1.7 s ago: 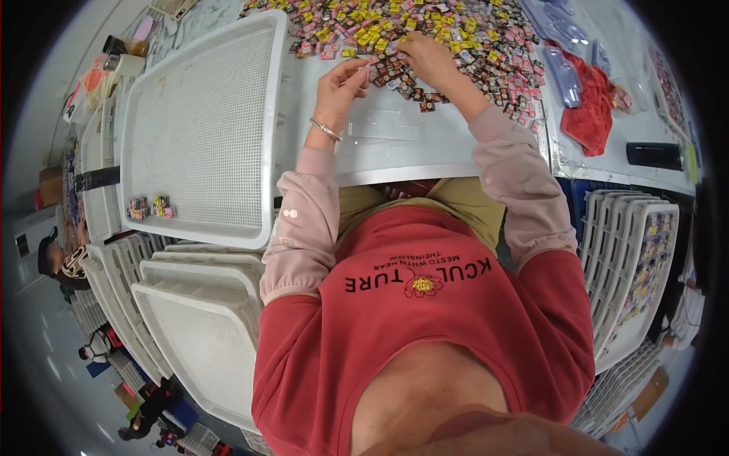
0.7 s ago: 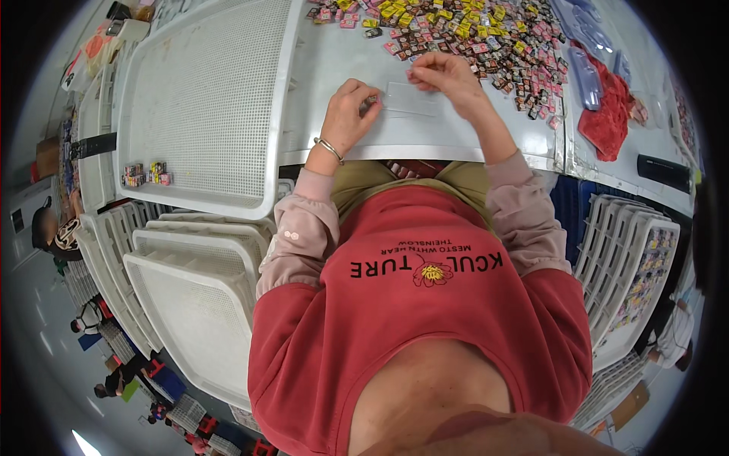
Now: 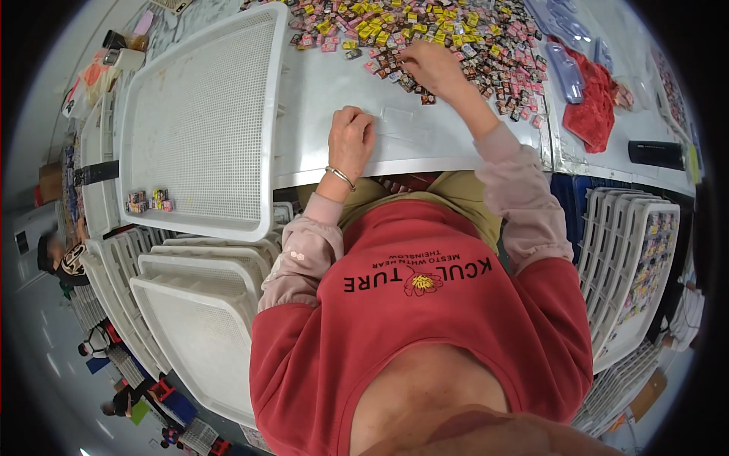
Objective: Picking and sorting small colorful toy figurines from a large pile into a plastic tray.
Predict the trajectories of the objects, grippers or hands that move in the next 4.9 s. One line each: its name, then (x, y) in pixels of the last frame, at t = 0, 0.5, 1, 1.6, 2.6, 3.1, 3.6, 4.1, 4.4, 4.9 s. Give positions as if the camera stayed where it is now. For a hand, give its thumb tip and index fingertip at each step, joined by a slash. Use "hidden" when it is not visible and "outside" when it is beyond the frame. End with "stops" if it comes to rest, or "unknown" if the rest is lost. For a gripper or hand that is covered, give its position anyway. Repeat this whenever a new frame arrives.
black toy figurine: (353, 54) (350, 52) (355, 73) hidden (378, 128) (377, 130) (379, 123) stops
brown toy figurine: hidden hidden hidden (435, 82) (386, 130) (388, 121) stops
left hand: (369, 124)/(369, 118) (352, 58)/(349, 53) (351, 77)/(349, 65) (378, 122)/(376, 118) (370, 136)/(371, 126) (379, 142)/(378, 124) (380, 133)/(373, 107) (384, 136)/(373, 112) (379, 138)/(367, 116) (377, 137)/(367, 122)
right hand: (408, 61)/(409, 57) (411, 57)/(410, 49) (416, 79)/(414, 70) (437, 87)/(436, 78) (388, 118)/(388, 114) (415, 89)/(414, 83) (456, 58)/(452, 47) (404, 123)/(398, 116) (407, 120)/(401, 115) (384, 120)/(383, 111)

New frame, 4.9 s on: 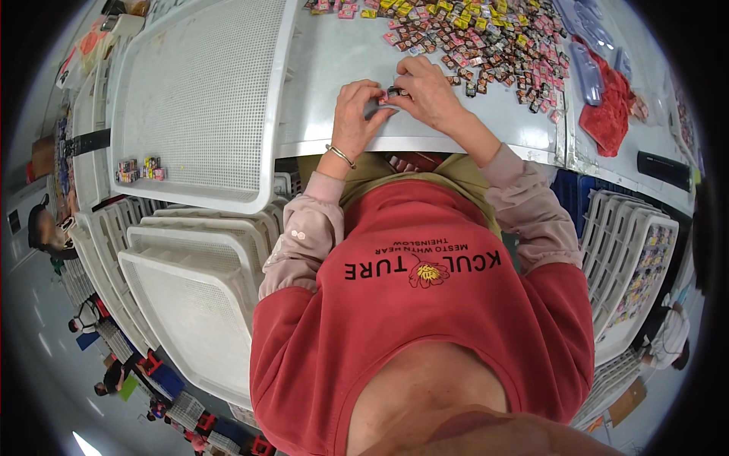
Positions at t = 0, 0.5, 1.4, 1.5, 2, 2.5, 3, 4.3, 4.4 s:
black toy figurine: (393, 91) (393, 79) (415, 71) (398, 86) hidden hidden hidden (381, 86) (381, 86)
pink toy figurine: hidden hidden (420, 96) (420, 96) (420, 96) (420, 96) (404, 97) (406, 80) (406, 80)
left hand: (390, 111)/(380, 94) (391, 91)/(387, 80) (375, 102)/(371, 87) (387, 115)/(386, 100) (388, 118)/(388, 100) (394, 114)/(397, 97) (400, 118)/(400, 100) outside outside
right hand: (399, 95)/(399, 84) (402, 83)/(400, 82) (417, 81)/(417, 62) (401, 94)/(400, 76) (403, 107)/(394, 93) (435, 88)/(424, 76) (406, 102)/(403, 96) outside outside

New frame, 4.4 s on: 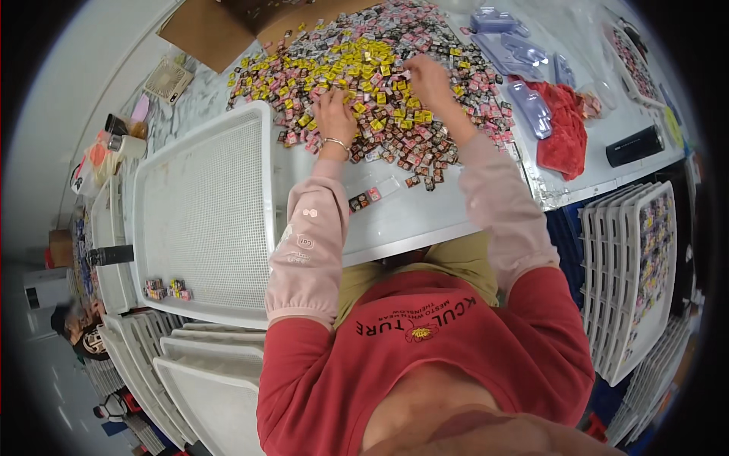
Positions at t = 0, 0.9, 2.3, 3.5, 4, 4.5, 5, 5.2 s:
gray toy figurine: hidden hidden hidden hidden (409, 124) (389, 154) (369, 127) (377, 122)
yellow toy figurine: hidden (366, 87) (331, 144) (321, 185) (325, 208) (322, 211) (327, 211) (330, 218)
left hand: (347, 105)/(346, 94) (361, 73)/(361, 73) (333, 124)/(335, 118) (299, 166)/(318, 153) (313, 185)/(326, 174) (313, 190)/(322, 180) (319, 186)/(330, 180) (329, 193)/(337, 190)
right hand: (413, 73)/(407, 66) (412, 74)/(412, 69) (592, 69)/(592, 69) (439, 57)/(444, 50) (418, 122)/(411, 117) (398, 154)/(395, 150) (374, 123)/(366, 118) (381, 118)/(379, 113)

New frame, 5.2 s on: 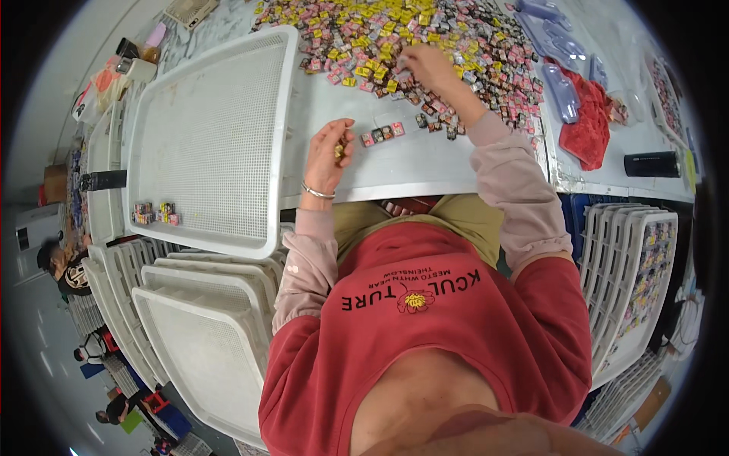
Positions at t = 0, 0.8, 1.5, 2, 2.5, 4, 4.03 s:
gray toy figurine: (401, 65) hidden hidden (396, 124) hidden (391, 125) (391, 125)
left hand: (342, 124)/(350, 123) (383, 146)/(382, 129) (396, 135)/(394, 125) (381, 130)/(380, 120) (386, 139)/(379, 124) (395, 133)/(388, 120) (396, 132)/(388, 120)
right hand: (406, 61)/(404, 57) (399, 126)/(402, 117) (417, 122)/(408, 109) (412, 125)/(407, 117) (399, 122)/(393, 114) (432, 89)/(429, 85) (435, 86)/(433, 82)

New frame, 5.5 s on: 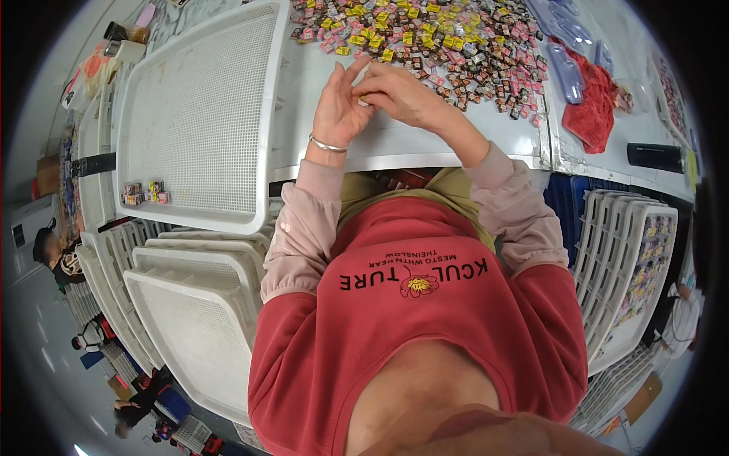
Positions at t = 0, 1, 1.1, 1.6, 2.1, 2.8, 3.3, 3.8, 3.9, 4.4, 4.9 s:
yellow toy figurine: (363, 101) (397, 71) (394, 72) (391, 60) (416, 81) (394, 110) stops
pink and brown toy figurine: hidden hidden hidden hidden hidden hidden hidden hidden hidden (453, 53) (422, 69)
clear plastic blister tray: hidden (378, 96) (378, 96) (378, 96) hidden hidden (368, 109) hidden hidden hidden (369, 111)
left hand: (338, 67)/(367, 62) (357, 76)/(358, 68) (384, 79)/(383, 73) (390, 67)/(383, 51) (399, 113)/(404, 97) (386, 127)/(388, 110) (394, 132)/(396, 113) (421, 82)/(423, 78) (429, 81)/(432, 79) (434, 82)/(440, 77) (340, 81)/(338, 79)
right hand: (367, 98)/(362, 96) (399, 65)/(394, 63) (398, 65)/(393, 63) (400, 65)/(391, 55) (416, 79)/(415, 73) (399, 105)/(397, 101) (428, 83)/(419, 75) (432, 61)/(427, 55) (435, 59)/(429, 50) (459, 48)/(452, 39) (439, 54)/(442, 49)

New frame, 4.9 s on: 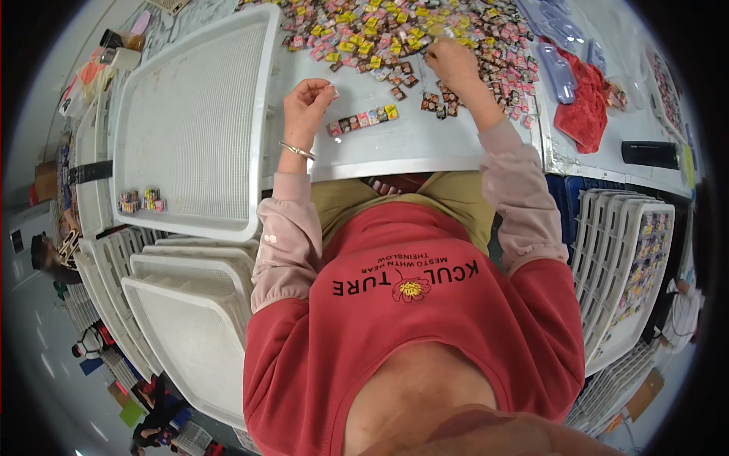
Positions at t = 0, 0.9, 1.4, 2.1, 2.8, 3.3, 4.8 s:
brown toy figurine: (334, 91) (351, 110) stops
pink and brown toy figurine: (412, 73) (360, 106) stops
yellow toy figurine: hidden hidden hidden hidden hidden (431, 32) (371, 102)
left hand: (332, 88)/(330, 85) (346, 106)/(345, 101) (320, 117)/(319, 110) (317, 124)/(317, 118) (330, 118)/(329, 107) (315, 123)/(316, 111) (365, 142)/(344, 91)
right hand: (431, 58)/(434, 53) (362, 104)/(363, 99) (352, 57)/(347, 50) (358, 14)/(349, 9) (390, 4)/outside (434, 24)/(429, 18) (366, 100)/(367, 93)

